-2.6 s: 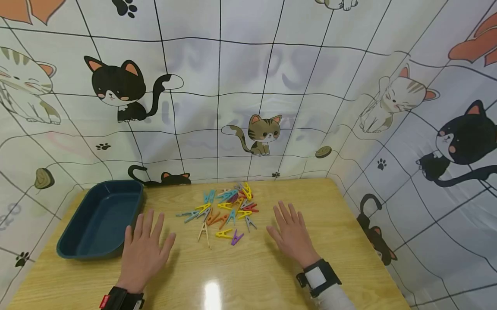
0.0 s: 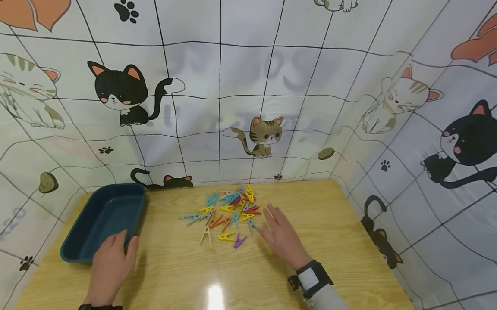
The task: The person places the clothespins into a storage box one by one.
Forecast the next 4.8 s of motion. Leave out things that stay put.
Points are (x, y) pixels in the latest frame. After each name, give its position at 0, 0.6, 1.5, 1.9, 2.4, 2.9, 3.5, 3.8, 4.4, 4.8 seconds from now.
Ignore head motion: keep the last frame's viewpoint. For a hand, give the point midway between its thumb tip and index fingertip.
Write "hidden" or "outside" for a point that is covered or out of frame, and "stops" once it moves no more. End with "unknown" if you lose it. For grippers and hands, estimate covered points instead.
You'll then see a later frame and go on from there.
dark blue plastic storage box: (105, 222) (105, 222) (112, 224) (120, 224) (132, 222) (146, 221) (158, 221) (161, 221) stops
left hand: (132, 235) (132, 239) (138, 242) (147, 242) (157, 241) (170, 242) (183, 242) (188, 240) (143, 233) (130, 239)
right hand: (266, 219) (264, 220) (253, 222) (245, 225) (237, 227) (225, 231) (210, 235) (209, 236) (222, 230) (234, 228)

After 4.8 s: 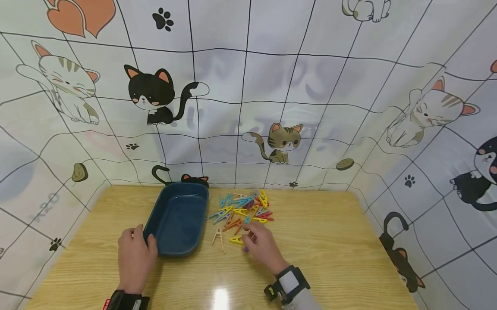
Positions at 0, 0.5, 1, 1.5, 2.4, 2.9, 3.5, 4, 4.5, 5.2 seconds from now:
purple clothespin: (251, 246) (251, 246) (251, 246) (249, 246) (246, 240) (233, 229) (213, 225) (193, 231) (193, 238) (187, 240)
left hand: (147, 232) (144, 239) (144, 239) (144, 239) stops
right hand: (246, 232) (254, 237) (259, 242) (258, 244) (254, 245) (241, 235) (221, 229) (202, 234) (197, 236) (230, 230)

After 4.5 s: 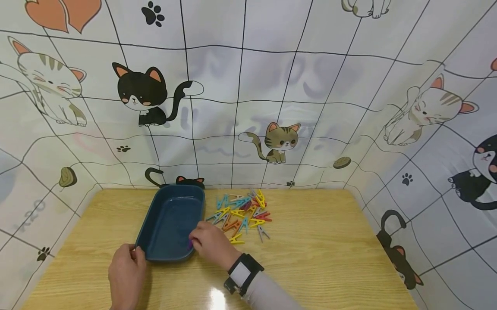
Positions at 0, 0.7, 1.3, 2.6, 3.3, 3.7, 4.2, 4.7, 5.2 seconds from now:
yellow clothespin: (236, 239) (236, 239) (236, 239) (235, 240) (219, 231) (203, 232) (190, 237) (187, 239) (190, 243)
right hand: (194, 241) (228, 233) (243, 238) (244, 243) (228, 235) (213, 237) (201, 239) (196, 237) (203, 237)

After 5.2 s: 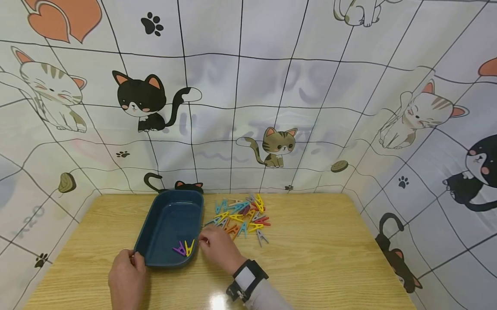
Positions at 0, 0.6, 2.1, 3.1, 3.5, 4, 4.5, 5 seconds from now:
beige clothespin: (213, 245) (213, 245) (213, 245) (215, 241) (213, 230) (199, 226) (187, 227) (184, 229)
right hand: (202, 241) (222, 236) (223, 260) (228, 253) (224, 244) (213, 239) (201, 239) (197, 238)

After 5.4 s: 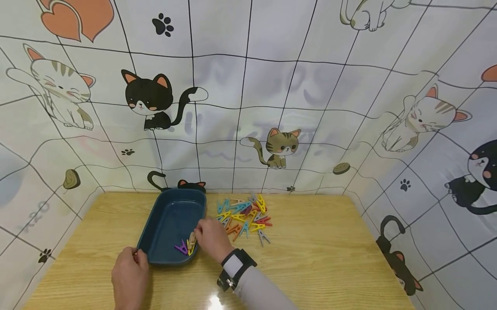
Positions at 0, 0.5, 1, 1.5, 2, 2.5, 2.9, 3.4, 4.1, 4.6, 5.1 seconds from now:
gray clothespin: (262, 237) (262, 237) (262, 237) (262, 237) (262, 237) (262, 237) (262, 237) (263, 237) (257, 233) (241, 229) (219, 228)
right hand: (200, 232) (215, 233) (236, 228) (252, 227) (264, 231) (271, 236) (272, 239) (271, 242) (266, 238) (250, 235) (230, 233)

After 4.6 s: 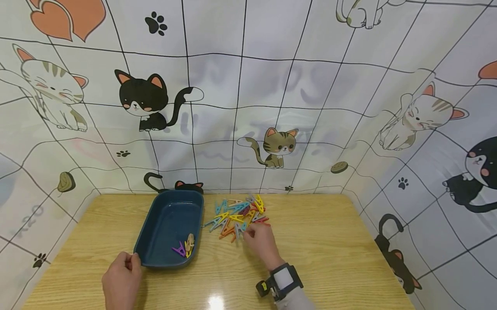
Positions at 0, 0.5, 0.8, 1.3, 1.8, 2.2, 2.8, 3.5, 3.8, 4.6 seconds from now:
gray clothespin: (239, 230) (217, 229) (206, 229) (190, 232) (180, 240) stops
right hand: (248, 235) (228, 234) (216, 235) (201, 237) (197, 237) (205, 236) (226, 231) (236, 238) (235, 242) (240, 245)

